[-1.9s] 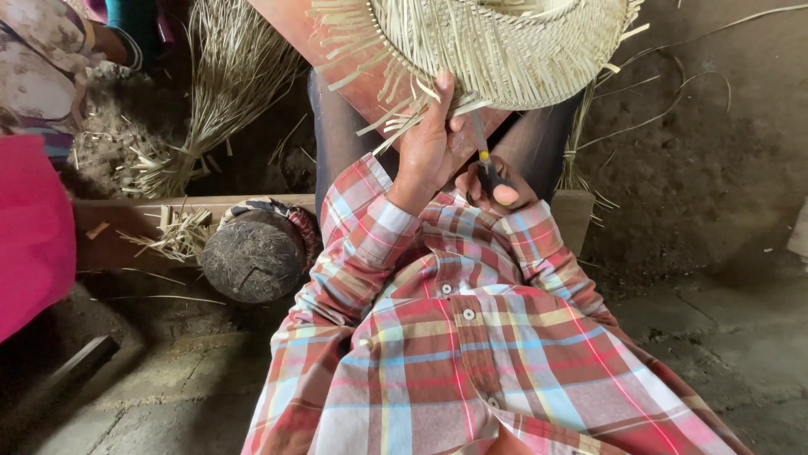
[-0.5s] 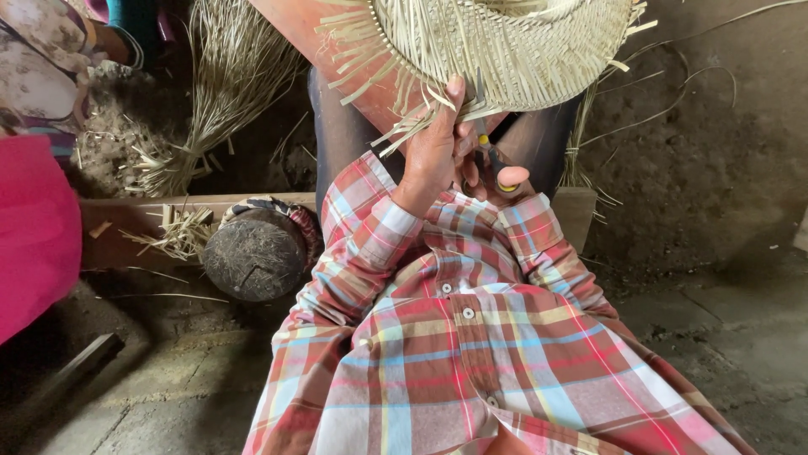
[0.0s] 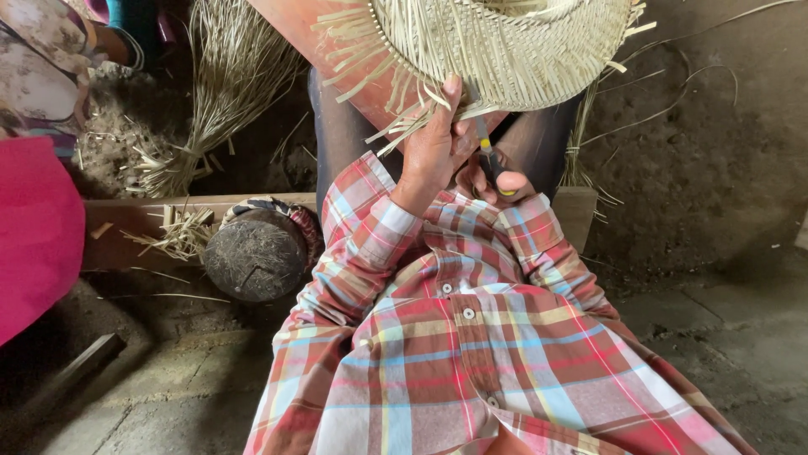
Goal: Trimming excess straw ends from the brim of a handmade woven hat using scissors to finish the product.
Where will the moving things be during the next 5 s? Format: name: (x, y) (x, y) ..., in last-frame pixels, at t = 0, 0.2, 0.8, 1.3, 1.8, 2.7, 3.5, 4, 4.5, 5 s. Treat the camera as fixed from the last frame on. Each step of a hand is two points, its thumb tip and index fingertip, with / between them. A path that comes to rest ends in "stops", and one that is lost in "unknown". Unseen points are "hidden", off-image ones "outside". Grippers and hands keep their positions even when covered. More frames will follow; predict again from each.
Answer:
black and yellow scissors: (486, 145) (489, 162) (490, 159) (496, 159) (490, 149) (485, 140) (483, 138) (484, 137) (481, 133) (479, 143)
left hand: (449, 85)/(455, 109) (451, 81)/(457, 108) (449, 80)/(458, 106) (447, 84)/(454, 123) (454, 87)/(458, 117) (449, 81)/(458, 130) (448, 83)/(455, 127) (451, 91)/(462, 113) (448, 99)/(460, 103) (444, 100)/(455, 90)
right hand: (509, 179)/(482, 184) (517, 198)/(478, 194) (514, 190)/(481, 186) (531, 187)/(513, 196) (511, 186)/(488, 178) (496, 177)/(478, 171) (507, 176)/(479, 165) (505, 174)/(478, 169) (498, 184)/(477, 166) (493, 188)/(469, 174)

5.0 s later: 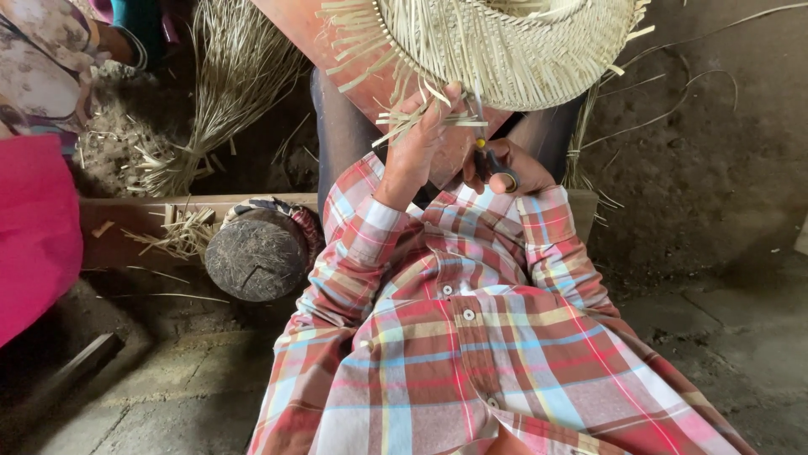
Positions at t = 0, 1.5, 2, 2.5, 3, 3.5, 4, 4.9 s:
woven straw hat: (508, 45) (500, 38) (491, 43) (494, 41) (485, 49) (489, 49) (480, 40) (494, 43)
black and yellow scissors: (481, 144) (500, 148) (546, 131) (547, 128) (547, 118) (539, 116) (565, 133) (510, 161)
bunch of straw clippings: (409, 119) (405, 122) (385, 148) hidden hidden hidden hidden hidden
left hand: (447, 100)/(458, 91) (430, 118)/(443, 93) (472, 126)/(467, 148) unknown
right hand: (495, 189)/(472, 175) (519, 195)/(486, 185) (553, 178)/(522, 164) (539, 169)/(524, 159) (546, 164)/(513, 138) (534, 161)/(506, 134) (563, 185)/(529, 163) (541, 201)/(497, 189)

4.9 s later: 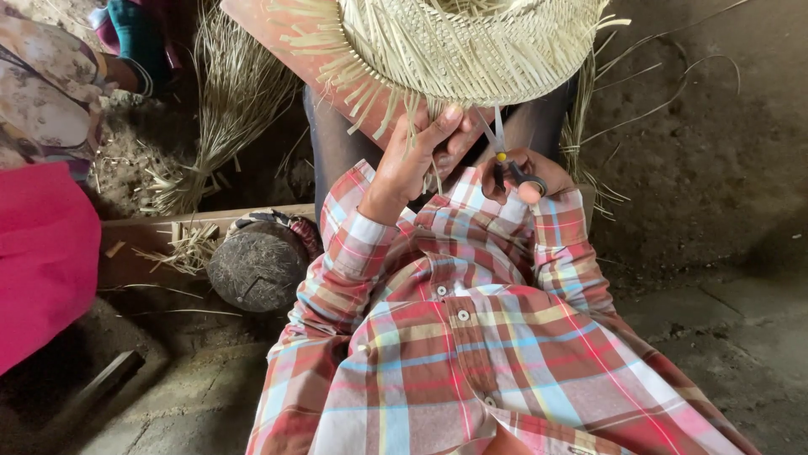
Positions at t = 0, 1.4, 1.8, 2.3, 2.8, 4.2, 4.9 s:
black and yellow scissors: (501, 157) (486, 143) (491, 168) (494, 164) (492, 150) (494, 156) (500, 176)
left hand: (456, 108)/(464, 128) (460, 112)/(468, 135) (456, 108)/(465, 133) (460, 112)/(468, 135) (469, 120)/(473, 145) (475, 128)/(475, 154) (475, 130)/(473, 157)
right hand: (534, 195)/(492, 186) (520, 182)/(478, 183) (526, 204)/(491, 202) (529, 201)/(487, 199) (525, 183)/(486, 187) (523, 192)/(487, 182) (539, 210)/(498, 179)

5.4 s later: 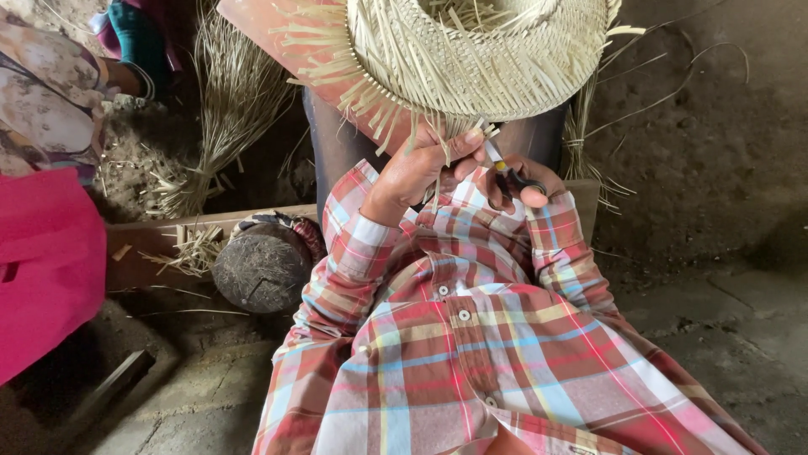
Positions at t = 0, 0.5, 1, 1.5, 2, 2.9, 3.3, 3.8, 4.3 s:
left hand: (477, 132)/(476, 160) (480, 135)/(478, 162) (480, 133)/(479, 159) (480, 135)/(478, 159) (489, 143)/(483, 167) (484, 141)/(481, 167) (486, 136)/(471, 175) (475, 136)/(473, 164) (476, 135)/(455, 174)
right hand: (539, 199)/(493, 177) (537, 192)/(486, 179) (530, 193)/(494, 187) (534, 201)/(498, 166) (534, 190)/(488, 167) (540, 200)/(499, 170) (531, 191)/(494, 159) (534, 183)/(497, 188) (540, 210)/(501, 211)

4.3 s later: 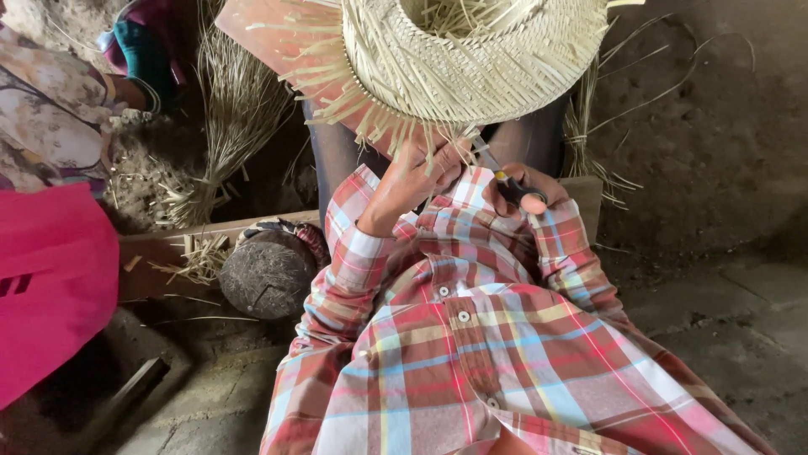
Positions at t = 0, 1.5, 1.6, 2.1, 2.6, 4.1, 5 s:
black and yellow scissors: (500, 176) (479, 159) (479, 160) (480, 172) (482, 181) (468, 173) (465, 169)
bunch of straw clippings: (458, 150) (455, 159) (454, 160) (449, 160) (451, 161) (442, 170) (445, 171)
left hand: (469, 136)/(450, 175) (461, 149)/(460, 180) (463, 150)/(459, 181) (461, 157)/(468, 154) (465, 151)/(447, 191) (453, 162)/(448, 195) (456, 170)/(451, 199)
right hand: (541, 208)/(503, 211) (518, 196)/(483, 197) (518, 198)/(483, 198) (513, 210)/(485, 206) (521, 213)/(485, 212) (507, 207)/(471, 211) (499, 203)/(476, 198)

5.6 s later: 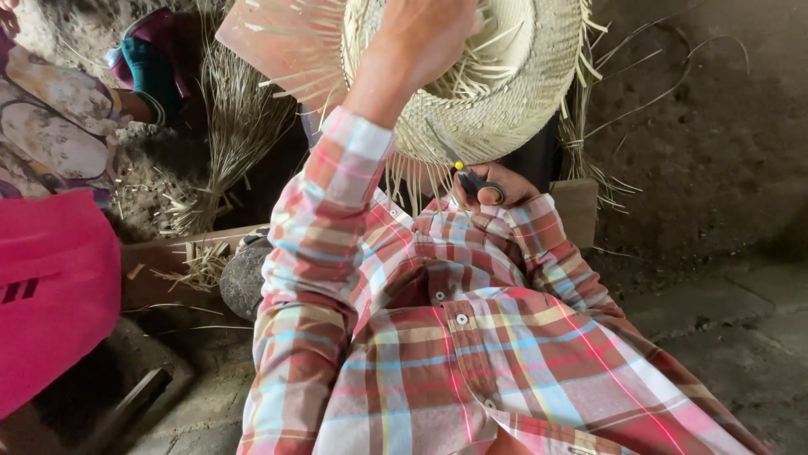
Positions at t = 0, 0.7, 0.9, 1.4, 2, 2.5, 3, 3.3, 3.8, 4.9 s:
woven straw hat: (470, 68) (463, 77) (465, 76) (462, 75) (428, 68) stops
black and yellow scissors: (460, 166) (461, 159) (461, 158) (482, 145) (486, 178) (481, 174) (476, 167) (479, 170) (472, 158) (483, 179)
left hand: (468, 26)/(460, 13) (422, 168)/(406, 183) (448, 165)/(432, 176) (437, 152)/(435, 166) (413, 128)/(437, 150) (412, 134)/(440, 158) (412, 132)/(438, 153) (418, 130)/(444, 152) stops
right hand: (483, 200)/(468, 202) (485, 194)/(472, 192) (488, 194)/(467, 189) (507, 190)/(473, 166) (525, 221)/(490, 204) (520, 215)/(478, 203) (503, 189)/(474, 182) (520, 203)/(473, 195) (497, 193)/(473, 196) (528, 208)/(488, 210)

